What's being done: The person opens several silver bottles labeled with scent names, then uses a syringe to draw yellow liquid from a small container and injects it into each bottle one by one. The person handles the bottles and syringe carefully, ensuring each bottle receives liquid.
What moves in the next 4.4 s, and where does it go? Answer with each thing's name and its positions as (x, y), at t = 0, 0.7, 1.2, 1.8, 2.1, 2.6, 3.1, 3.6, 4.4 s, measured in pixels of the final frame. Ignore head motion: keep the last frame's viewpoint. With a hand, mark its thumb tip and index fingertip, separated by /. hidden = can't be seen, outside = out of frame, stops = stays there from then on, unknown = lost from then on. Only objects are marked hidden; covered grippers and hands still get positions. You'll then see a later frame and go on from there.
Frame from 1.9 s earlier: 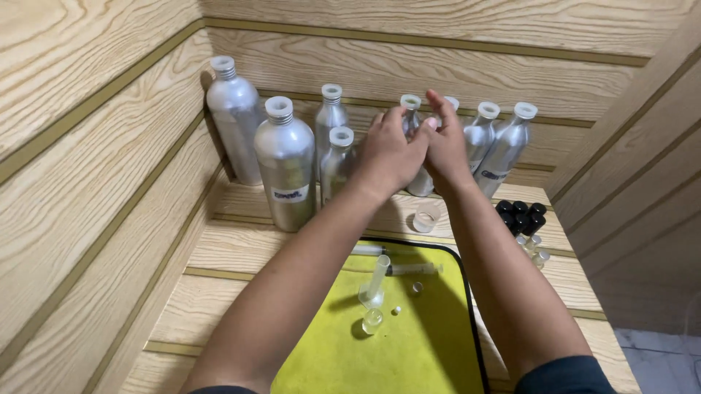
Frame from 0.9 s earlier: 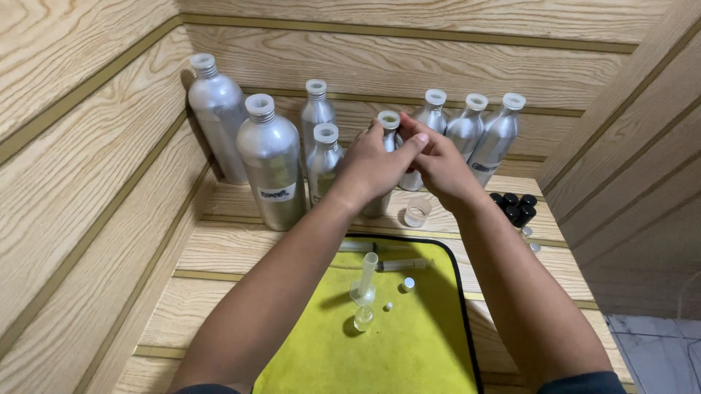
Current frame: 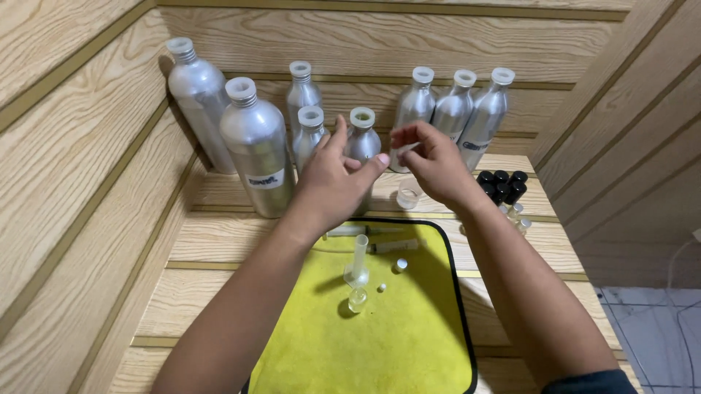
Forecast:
silver bottle labeled Grapes: (413, 115) (413, 115) (413, 115) (413, 115) (413, 115) (413, 115) (413, 115) (407, 127) (388, 155)
translucent white bottle stopper: (423, 73) (423, 73) (423, 73) (423, 73) (423, 73) (423, 73) (423, 73) (422, 75) (399, 103)
small clear plastic cup: (409, 194) (416, 201) (422, 205) (432, 212) stops
left hand: (382, 157)/(339, 121) (312, 227)/(311, 206) (294, 215)/(225, 179) (308, 203)/(226, 170) (305, 197)/(230, 166) (293, 196)/(235, 163) stops
right hand: (405, 156)/(391, 137) (416, 210)/(416, 184) (407, 203)/(415, 168) (335, 207)/(353, 181) (336, 204)/(351, 179) (338, 195)/(353, 172) (399, 135)/(410, 110) (405, 99)/(434, 59) (387, 116)/(398, 99)

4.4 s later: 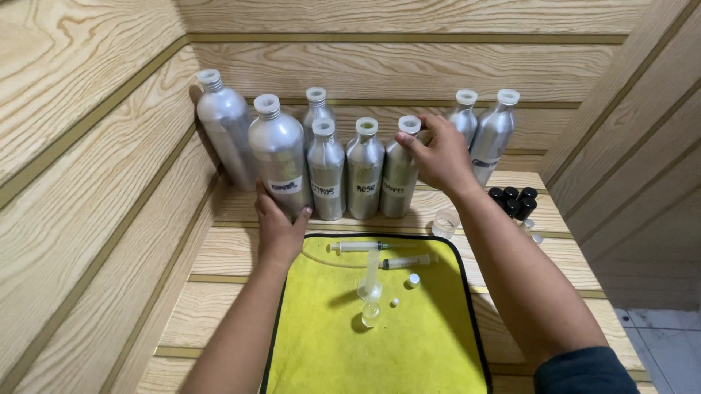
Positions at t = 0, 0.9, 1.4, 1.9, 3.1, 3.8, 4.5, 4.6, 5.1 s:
translucent white bottle stopper: (410, 124) (410, 126) (410, 126) (411, 124) (410, 121) (400, 223) stops
left hand: (310, 212)/(256, 183) (309, 212)/(255, 182) (310, 212)/(256, 183) (309, 211)/(256, 183) (310, 207)/(257, 182) (309, 206)/(257, 182) (355, 161)/(345, 131) (359, 154)/(346, 118) (363, 166)/(359, 137)
right hand: (398, 136)/(409, 120) (406, 126)/(415, 116) (401, 127)/(422, 121) (400, 127)/(423, 122) (402, 127)/(421, 95) (398, 232)/(399, 219) (389, 144)/(396, 127) (374, 134)/(384, 118) (353, 134)/(376, 125)

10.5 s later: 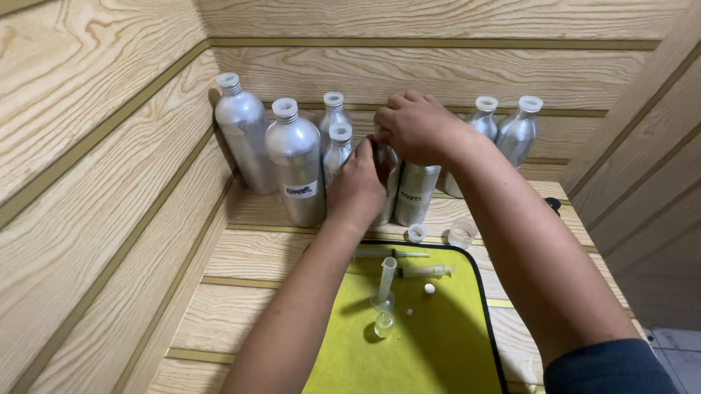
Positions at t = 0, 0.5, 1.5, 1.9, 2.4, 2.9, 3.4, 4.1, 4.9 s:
silver bottle labeled Citrus: (334, 163) (334, 163) (334, 163) (334, 163) (334, 163) (334, 182) stops
silver bottle labeled Rose: (390, 183) (389, 185) (388, 187) (357, 185) stops
green-tinted bottle stopper: hidden (385, 130) (393, 141) (389, 184) (384, 230) stops
left hand: (369, 177)/(371, 151) (368, 180)/(371, 152) (387, 171)/(376, 148) (338, 161)/(331, 150) (342, 168)/(324, 140) (351, 171)/(324, 155) (345, 174)/(323, 155) (353, 174)/(325, 159) (354, 171)/(328, 151)
right hand: (373, 139)/(386, 129) (391, 140)/(380, 124) (389, 153)/(400, 135) (381, 238)/(391, 231) (381, 198)/(394, 196) (328, 136)/(354, 131) (336, 137)/(339, 130) (338, 134)/(349, 122) (335, 136)/(342, 122)

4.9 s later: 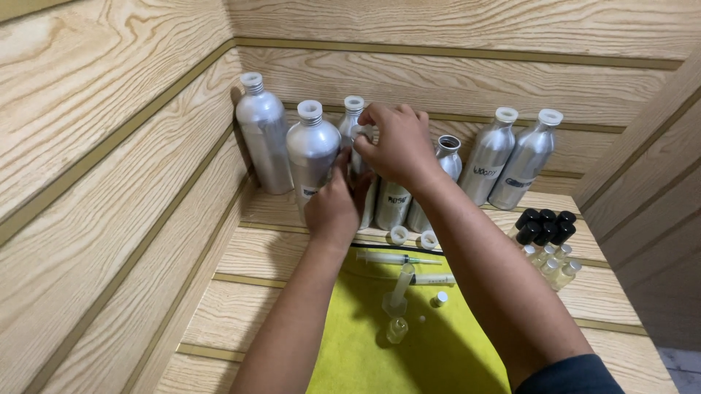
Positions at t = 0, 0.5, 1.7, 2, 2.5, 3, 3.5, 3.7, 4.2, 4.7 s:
translucent white bottle stopper: (364, 131) (368, 117) (362, 235) stops
left hand: (372, 174)/(346, 153) (375, 175)/(348, 152) (287, 152)/(297, 163) (288, 144)/(286, 150) (330, 153)/(290, 121) (336, 152)/(298, 121) (333, 155)/(295, 124) stops
right hand: (355, 139)/(362, 125) (356, 126)/(364, 109) (364, 242)/(370, 236) (360, 210)/(364, 213) (332, 120)/(337, 106) (294, 117)/(313, 104) (303, 115)/(302, 103) (297, 119)/(314, 104) (299, 116)/(315, 102) (299, 117)/(311, 79)

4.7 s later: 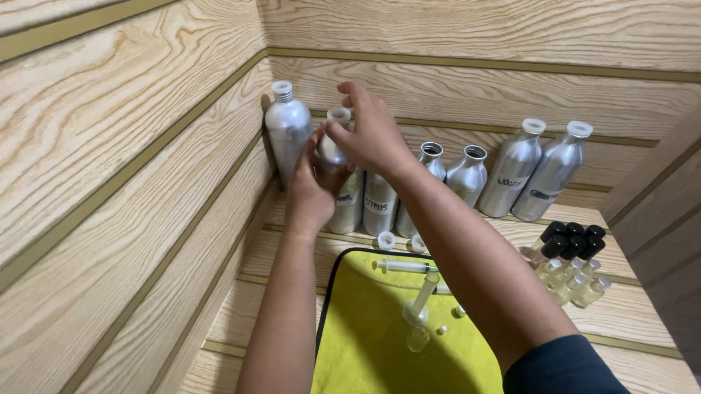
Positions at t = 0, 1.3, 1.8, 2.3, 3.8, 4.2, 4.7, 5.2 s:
translucent white bottle stopper: (338, 115) (338, 113) (339, 114) (338, 111) (352, 233) (350, 237) stops
plastic syringe with flexible tube: (442, 289) (442, 289) (442, 289) (442, 289) (442, 289) (442, 289) (458, 287) (465, 276)
left hand: (362, 164)/(326, 130) (355, 170)/(319, 140) (362, 164)/(324, 131) (360, 164)/(323, 130) (351, 245)/(352, 242) (345, 252)/(351, 242) (400, 280)/(407, 259) (398, 285)/(395, 279)
right hand: (328, 124)/(340, 88) (333, 122)/(338, 98) (329, 124)/(337, 98) (334, 119)/(333, 96) (474, 240)/(474, 234) (496, 289)/(493, 280) (481, 297)/(477, 282) (495, 274)/(488, 278)

